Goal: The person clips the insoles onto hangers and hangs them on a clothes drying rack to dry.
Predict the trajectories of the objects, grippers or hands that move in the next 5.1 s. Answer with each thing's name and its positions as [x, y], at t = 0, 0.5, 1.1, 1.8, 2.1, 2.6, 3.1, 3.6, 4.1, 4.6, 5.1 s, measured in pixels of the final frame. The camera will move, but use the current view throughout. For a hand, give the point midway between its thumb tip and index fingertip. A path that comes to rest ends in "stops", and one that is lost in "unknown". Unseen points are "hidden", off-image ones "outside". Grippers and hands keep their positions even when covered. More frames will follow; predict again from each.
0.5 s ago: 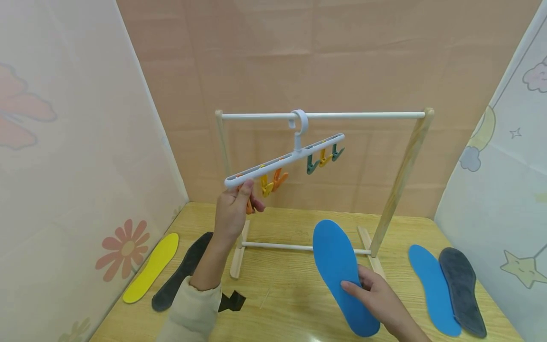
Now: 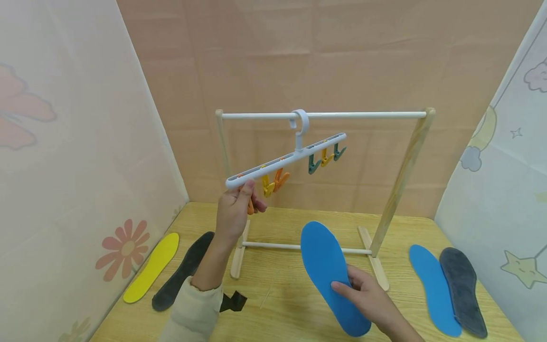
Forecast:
blue insole: [332, 276] [319, 277] [304, 273] [289, 271] [284, 269] [279, 265] [278, 260] [276, 258] [273, 257] [271, 251] [267, 241]
right hand: [337, 277] [325, 279] [308, 275] [295, 274] [290, 271] [285, 268] [283, 265] [279, 263] [277, 263] [278, 258] [291, 252]

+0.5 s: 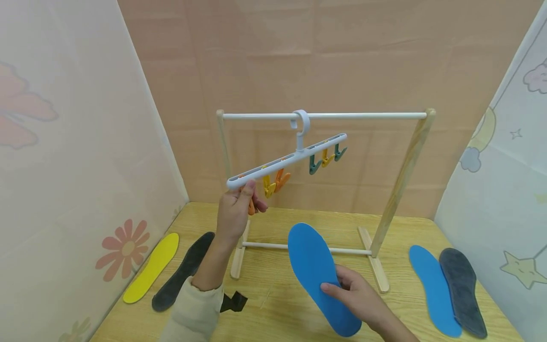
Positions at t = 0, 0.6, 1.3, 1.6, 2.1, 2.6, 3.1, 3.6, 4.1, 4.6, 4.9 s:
blue insole: [320, 277] [305, 273] [291, 271] [286, 269] [281, 265] [280, 260] [277, 258] [275, 257] [272, 251] [270, 241] [268, 240]
right hand: [326, 279] [309, 275] [295, 274] [291, 272] [286, 268] [284, 266] [280, 263] [278, 264] [279, 258] [291, 252] [301, 250]

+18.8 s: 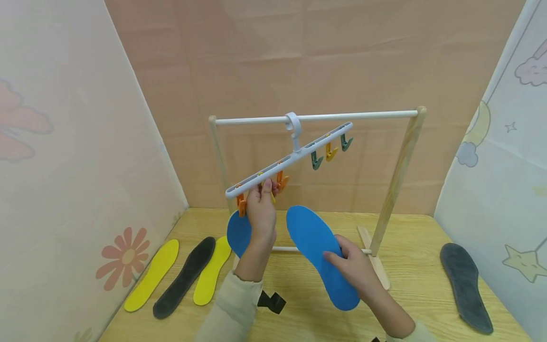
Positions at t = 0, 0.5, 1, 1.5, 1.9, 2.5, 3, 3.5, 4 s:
blue insole: [322, 256] [310, 252] [306, 249] [303, 246] [300, 244] [297, 243] [296, 237] [290, 236] hidden
right hand: [328, 253] [316, 249] [310, 245] [306, 242] [305, 239] [302, 238] [304, 239] [309, 245] unknown

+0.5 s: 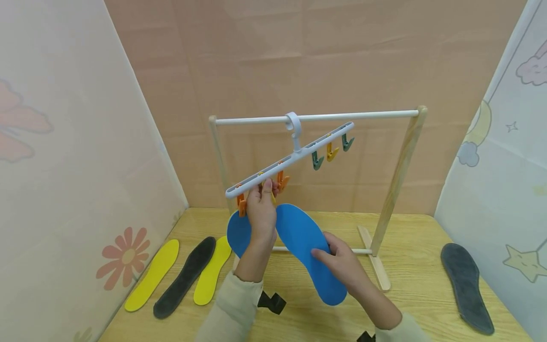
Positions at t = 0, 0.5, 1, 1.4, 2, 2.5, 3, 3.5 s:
blue insole: [311, 253] [306, 249] [303, 246] [301, 245] [298, 243] [296, 237] [291, 236] hidden
right hand: [316, 249] [311, 245] [307, 243] [305, 239] [302, 239] [305, 239] [310, 245] unknown

